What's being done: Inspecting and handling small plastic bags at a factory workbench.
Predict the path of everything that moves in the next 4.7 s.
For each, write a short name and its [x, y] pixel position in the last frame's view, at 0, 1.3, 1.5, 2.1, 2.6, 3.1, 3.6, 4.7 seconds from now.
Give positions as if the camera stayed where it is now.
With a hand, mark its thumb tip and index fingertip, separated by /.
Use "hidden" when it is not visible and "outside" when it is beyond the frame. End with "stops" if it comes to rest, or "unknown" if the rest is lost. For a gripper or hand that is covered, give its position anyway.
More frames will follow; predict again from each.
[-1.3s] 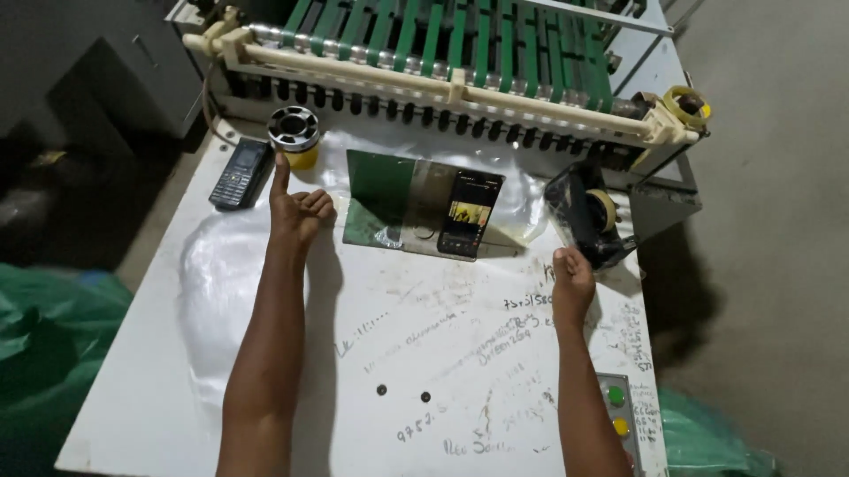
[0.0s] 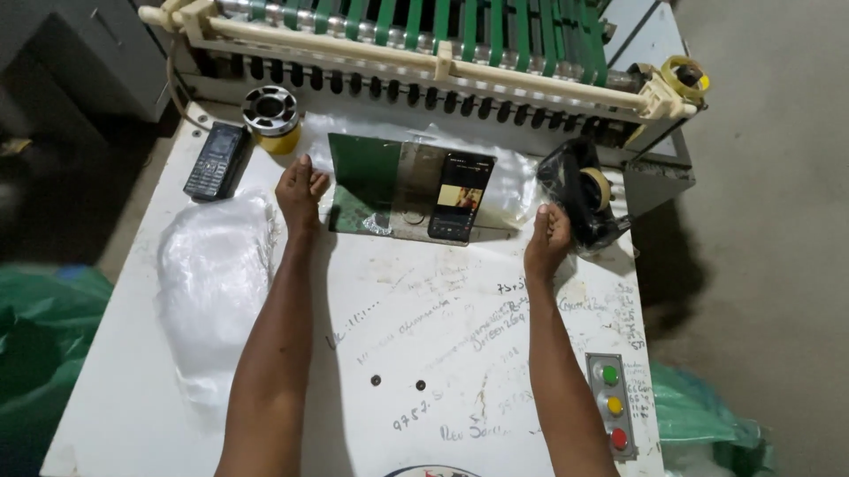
small bundle of clear plastic bags: [318, 143] [304, 161] [371, 300] [467, 379] [428, 351] [430, 370] [452, 400] [470, 396]
flat stack of clear plastic bags: [512, 188] [518, 219] [539, 261] stops
single clear plastic bag: hidden hidden hidden hidden hidden hidden [253, 357] [468, 377]
left hand: [304, 154]/[310, 160] [306, 183]/[289, 179] [364, 309]/[359, 280] [437, 355]/[442, 356] [428, 340]/[403, 308] [423, 368]/[413, 348] [268, 382]/[271, 363] [453, 366]/[449, 359]
right hand: [545, 206]/[548, 207] [543, 260]/[522, 236] [488, 355]/[490, 290] [469, 373]/[468, 352] [427, 383]/[424, 338] [420, 389]/[422, 365] [465, 403]/[452, 373] [478, 393]/[481, 362]

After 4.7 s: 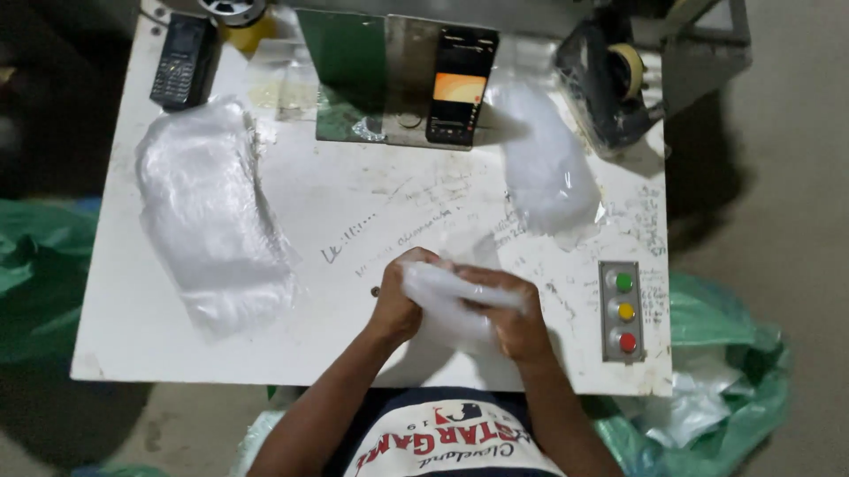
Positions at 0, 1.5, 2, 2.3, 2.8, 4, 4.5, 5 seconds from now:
small bundle of clear plastic bags: [458, 298] [415, 253] [403, 239] [476, 275] [427, 284] [373, 256] [384, 244] [436, 254]
single clear plastic bag: [458, 281] [411, 253] [403, 239] [476, 275] [433, 314] [373, 256] [384, 244] [436, 254]
left hand: [444, 272]/[439, 265] [440, 299]/[443, 288] [429, 276]/[427, 240] [452, 275]/[455, 272] [416, 289]/[413, 276] [376, 277]/[375, 266] [399, 267]/[398, 262] [437, 265]/[440, 265]
right hand: [466, 295]/[470, 264] [441, 258]/[423, 266] [452, 271]/[422, 245] [460, 278]/[474, 243] [434, 289]/[430, 273] [687, 104]/[685, 93] [665, 107]/[664, 132] [437, 250]/[450, 275]

